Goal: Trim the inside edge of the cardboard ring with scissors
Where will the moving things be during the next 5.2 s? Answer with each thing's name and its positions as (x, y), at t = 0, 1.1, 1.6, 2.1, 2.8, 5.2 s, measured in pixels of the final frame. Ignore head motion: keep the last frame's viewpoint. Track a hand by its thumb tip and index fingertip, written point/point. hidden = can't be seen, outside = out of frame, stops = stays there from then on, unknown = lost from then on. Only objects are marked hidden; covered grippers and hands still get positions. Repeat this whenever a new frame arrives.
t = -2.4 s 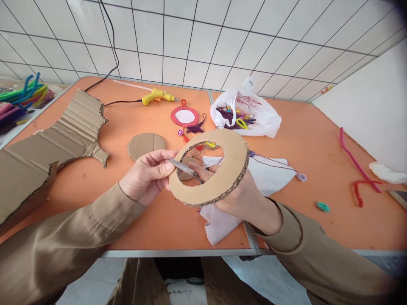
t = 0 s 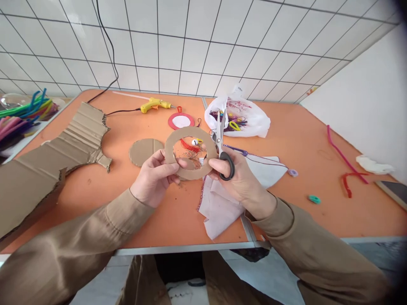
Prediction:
cardboard ring: (190, 153) (191, 163) (193, 163) (194, 170) (201, 170) (197, 154)
black-handled scissors: (221, 151) (219, 156) (221, 153) (224, 151) (228, 148) (205, 188)
left hand: (186, 164)/(178, 158) (170, 154)/(180, 162) (172, 154)/(184, 163) (177, 158)/(182, 168) (184, 177)/(195, 172) (184, 166)/(169, 160)

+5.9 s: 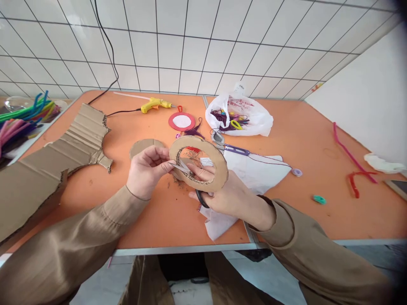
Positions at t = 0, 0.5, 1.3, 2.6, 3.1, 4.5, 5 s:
cardboard ring: (198, 164) (200, 161) (193, 150) (191, 150) (188, 148) (183, 136) (190, 144)
black-handled scissors: (194, 180) (196, 180) hidden (209, 182) (207, 182) (208, 171) (224, 151)
left hand: (183, 164)/(170, 158) (182, 165)/(169, 162) (175, 161)/(167, 158) (171, 157)/(160, 155) (169, 156)/(159, 154) (169, 155)/(162, 151) (179, 161)/(163, 157)

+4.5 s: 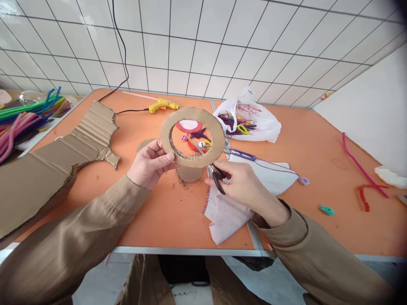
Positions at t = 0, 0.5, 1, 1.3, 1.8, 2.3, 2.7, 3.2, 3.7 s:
cardboard ring: (193, 137) (200, 145) (198, 152) (198, 154) (194, 158) (195, 159) (197, 156) (196, 159) (200, 154)
black-handled scissors: (214, 174) (234, 154) (228, 164) (226, 164) (223, 166) (222, 166) (221, 170) (222, 167) (225, 165)
left hand: (178, 155)/(170, 150) (188, 161)/(171, 156) (184, 166)/(193, 161) (180, 159)/(189, 158) (171, 145)/(183, 154) (177, 153)/(184, 157) (186, 172)/(187, 162) (180, 158)/(189, 154) (190, 175)/(193, 158)
right hand: (209, 176)/(210, 176) (226, 160)/(218, 161) (215, 167)/(219, 175) (213, 169)/(215, 174) (211, 173)/(212, 175) (210, 171)/(213, 178) (210, 171)/(212, 176) (211, 169)/(212, 174) (213, 168)/(214, 171)

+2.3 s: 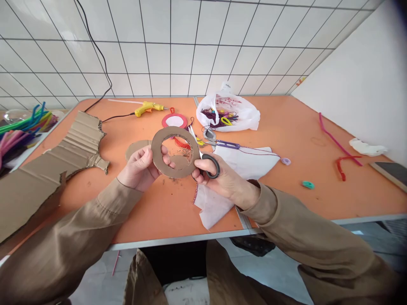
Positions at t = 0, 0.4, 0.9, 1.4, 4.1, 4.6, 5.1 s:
cardboard ring: (176, 152) (178, 150) (177, 153) (180, 147) (179, 159) (181, 170) (180, 175)
black-handled scissors: (202, 157) (202, 160) (203, 157) (206, 155) (212, 153) (212, 153) (207, 158)
left hand: (155, 148)/(166, 153) (165, 164)/(168, 157) (160, 153)/(170, 149) (170, 167)/(174, 152) (163, 151)/(175, 163) (172, 159)/(180, 169) (173, 156)/(176, 170)
right hand: (192, 162)/(197, 169) (192, 162)/(196, 168) (192, 160)/(196, 165) (194, 159)/(197, 163) (193, 166)/(199, 156) (194, 164)/(200, 160) (191, 171)/(195, 162)

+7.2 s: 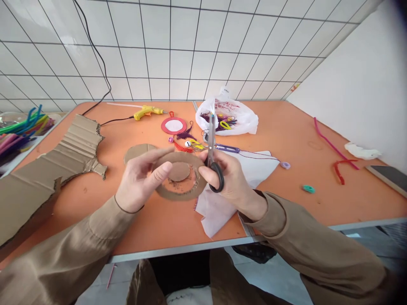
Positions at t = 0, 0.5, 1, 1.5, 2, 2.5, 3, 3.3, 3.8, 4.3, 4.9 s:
cardboard ring: (180, 175) (179, 162) (168, 168) (162, 164) (159, 163) (161, 163) (164, 171) (159, 167) (157, 161) (157, 162) (157, 167)
black-handled scissors: (211, 161) (211, 167) (204, 170) (196, 172) (192, 171) (192, 170) (201, 163) (197, 169) (191, 174) stops
left hand: (175, 161)/(175, 161) (198, 163)/(195, 170) (191, 163)/(172, 173) (185, 163)/(164, 163) (170, 150)/(163, 158) (171, 149)/(163, 157) (191, 164)/(175, 174) (177, 155)/(166, 164) (179, 156)/(165, 161) (183, 160)/(167, 164) (179, 162)/(168, 168)
right hand: (195, 168)/(199, 166) (191, 174)/(196, 172) (186, 183)/(191, 175) (181, 189)/(181, 174) (181, 189)/(178, 175) (179, 187)/(184, 180) (183, 174)/(190, 169) (186, 184)/(183, 171) (179, 189)/(177, 161) (182, 182)/(180, 155) (183, 181)/(183, 158)

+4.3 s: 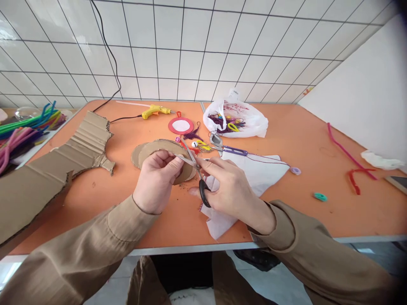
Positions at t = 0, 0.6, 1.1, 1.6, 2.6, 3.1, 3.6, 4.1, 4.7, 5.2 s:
cardboard ring: (167, 160) (166, 164) (165, 166) (165, 168) (164, 170) (164, 171) (166, 169) (166, 169) (166, 171) (167, 172)
left hand: (192, 160)/(177, 162) (188, 161)/(177, 167) (190, 163)/(180, 168) (188, 163)/(179, 172) (187, 166)/(180, 170) (191, 167)/(175, 174) (190, 169)/(178, 175) (191, 172)/(185, 173) (191, 173)/(180, 179) (191, 172)/(181, 179)
right hand: (189, 181)/(188, 155) (190, 180)/(191, 157) (190, 183)/(191, 163) (189, 187)/(194, 171) (189, 186)/(197, 180) (191, 187)/(198, 183) (188, 189)/(200, 184) (188, 185)/(190, 168) (189, 187)/(196, 180) (188, 189)/(200, 186)

